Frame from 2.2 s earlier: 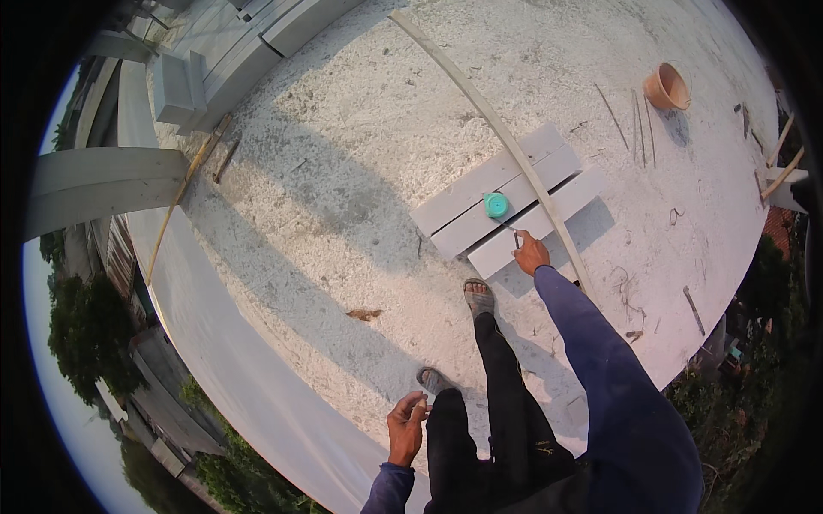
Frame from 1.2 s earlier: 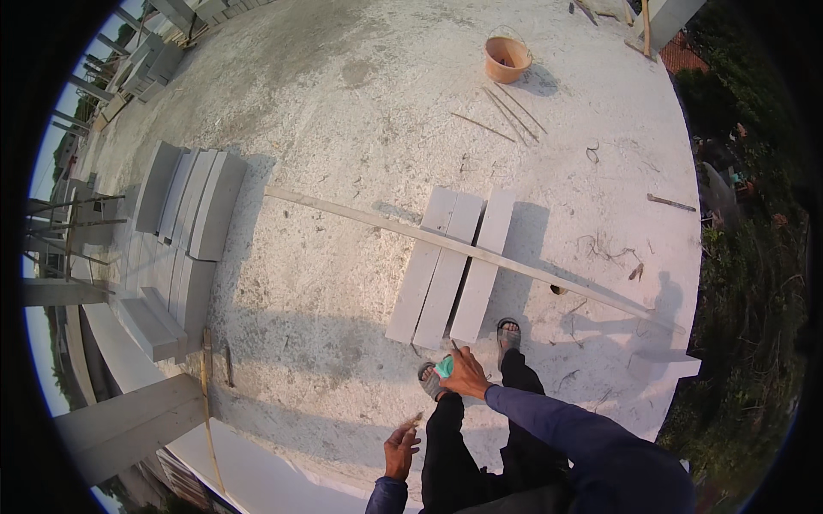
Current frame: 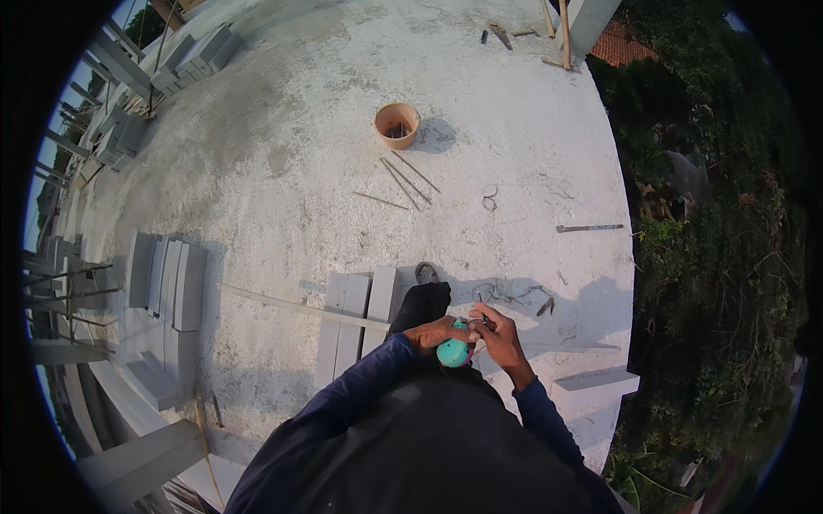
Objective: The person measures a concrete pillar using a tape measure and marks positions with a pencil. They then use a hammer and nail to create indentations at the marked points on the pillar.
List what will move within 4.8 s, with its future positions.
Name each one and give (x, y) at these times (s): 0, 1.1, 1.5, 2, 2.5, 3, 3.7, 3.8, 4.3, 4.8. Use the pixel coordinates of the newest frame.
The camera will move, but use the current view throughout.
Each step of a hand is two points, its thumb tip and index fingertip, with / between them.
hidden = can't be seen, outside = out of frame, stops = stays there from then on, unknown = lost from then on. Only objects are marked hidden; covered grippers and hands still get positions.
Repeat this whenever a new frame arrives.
teal and pink tape measure: (453, 350) (394, 175) (431, 163) (431, 144) (442, 132) (417, 163) (515, 291) (534, 271) (525, 299) (515, 329)
gray pencil: hidden hidden hidden hidden (402, 127) (392, 103) (331, 290) (341, 286) (345, 279) (337, 338)
dark metal nail: (481, 320) (411, 127) (407, 125) hidden hidden hidden hidden hidden hidden hidden
left hand: (475, 337)/(475, 341) (391, 166)/(403, 174) (424, 158)/(434, 163) (427, 136)/(440, 142) (438, 132)/(448, 133) (408, 164)/(415, 163) (502, 296)/(499, 296) (520, 276)/(517, 277) (499, 252)/(494, 256) (505, 337)/(501, 336)
right hand: (474, 322)/(476, 303) (409, 125)/(413, 130) (407, 130)/(407, 129) (408, 137)/(410, 141) (400, 123)/(405, 124) (376, 113)/(382, 112) (335, 300)/(338, 290) (347, 296)/(348, 286) (351, 292)/(352, 279) (344, 351)/(345, 341)

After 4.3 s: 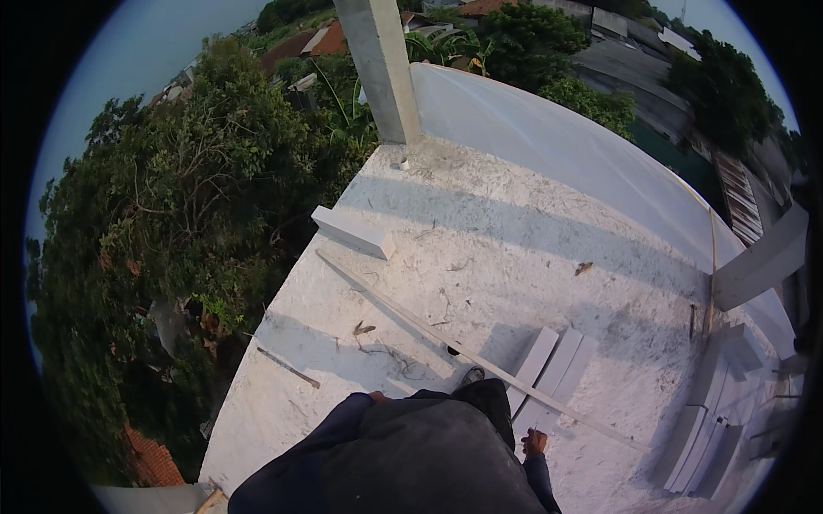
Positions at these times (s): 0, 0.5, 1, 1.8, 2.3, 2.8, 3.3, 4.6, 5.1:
teal and pink tape measure: (387, 367) (408, 350) (377, 369) (379, 260) (395, 183) (390, 150) (368, 120) (356, 119) (370, 135)
gray pencil: (531, 439) (561, 393) (557, 384) (506, 256) (415, 164) (405, 141) (405, 98) (409, 116) (414, 136)
left hand: (388, 410)/(394, 408) (420, 344)/(422, 346) (390, 354)/(391, 360) (391, 252)/(389, 257) (402, 178)/(401, 183) (397, 145)/(395, 154) (372, 117)/(373, 122) (359, 117)/(358, 119) (374, 135)/(372, 136)
right hand: (531, 428)/(525, 438) (560, 380)/(555, 387) (553, 371)/(550, 377) (497, 253)/(498, 262) (404, 167)/(405, 172) (395, 144)/(400, 147) (398, 104)/(401, 104) (401, 118)/(405, 120) (408, 136)/(410, 138)

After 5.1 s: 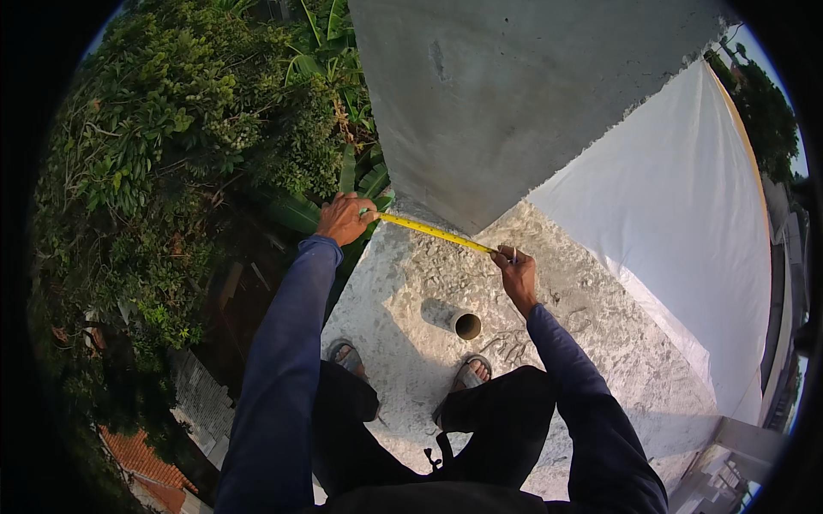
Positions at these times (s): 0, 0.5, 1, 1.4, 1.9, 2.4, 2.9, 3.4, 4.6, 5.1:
teal and pink tape measure: (363, 213) (375, 177) (385, 174) (386, 173) (365, 194) (291, 274) hidden hidden hidden hidden
gray pencil: (514, 256) (506, 235) (510, 232) (509, 233) (512, 253) (716, 224) hidden hidden hidden hidden
left hand: (375, 215)/(368, 211) (385, 181)/(377, 177) (396, 174)/(394, 168) (396, 176)/(393, 171) (381, 197)/(377, 193) (327, 269)/(322, 275) unknown
right hand: (495, 254)/(498, 252) (491, 229)/(495, 230) (496, 226)/(502, 228) (495, 228)/(502, 228) (499, 245)/(505, 246) (563, 321)/(565, 322) unknown

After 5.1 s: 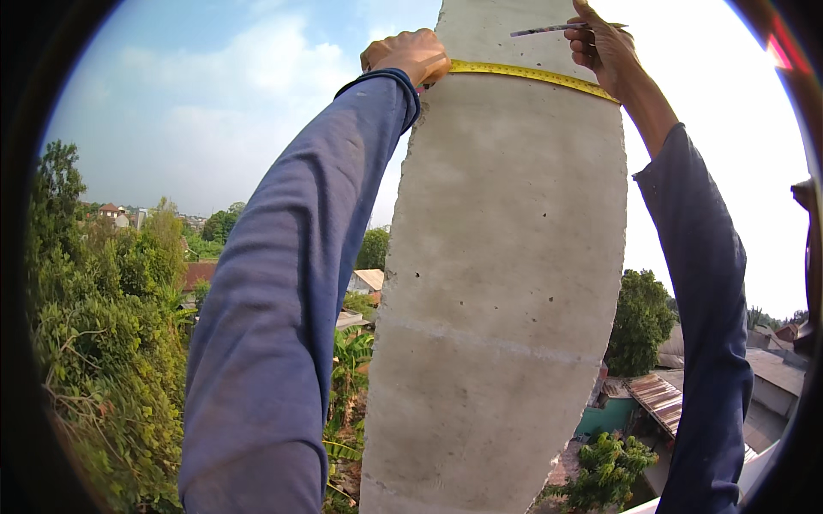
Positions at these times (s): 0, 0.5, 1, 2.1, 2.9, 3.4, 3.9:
teal and pink tape measure: (430, 69) (430, 70) (428, 71) (429, 73) (421, 99) (435, 222) (436, 225)
gray pencil: (566, 28) (561, 35) (549, 29) (554, 40) (594, 42) (554, 45) (551, 45)
left hand: (434, 66)/(421, 66) (437, 61)/(421, 62) (437, 65)/(421, 65) (435, 65)/(422, 68) (445, 85)/(436, 88) (457, 222)/(437, 215) (455, 229)/(438, 221)
right hand: (571, 14)/(569, 32) (562, 33)/(550, 33) (552, 29)/(539, 23) (523, 51)/(521, 53) (562, 49)/(554, 47) (519, 50)/(520, 57) (519, 54)/(519, 57)

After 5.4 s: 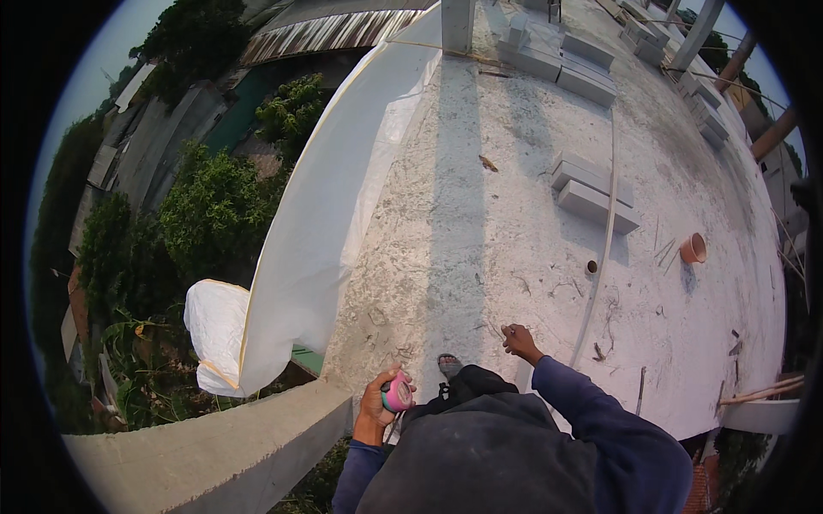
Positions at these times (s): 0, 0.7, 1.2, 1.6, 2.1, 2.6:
teal and pink tape measure: (396, 392) (384, 369) (290, 420) hidden hidden hidden
gray pencil: (507, 337) (389, 365) (293, 421) hidden hidden hidden
left hand: (391, 372)/(398, 366) (353, 357)/(358, 353) (274, 421)/(273, 411) unknown
right hand: (503, 328)/(505, 337) (362, 373)/(356, 348) (289, 439)/(260, 422) unknown

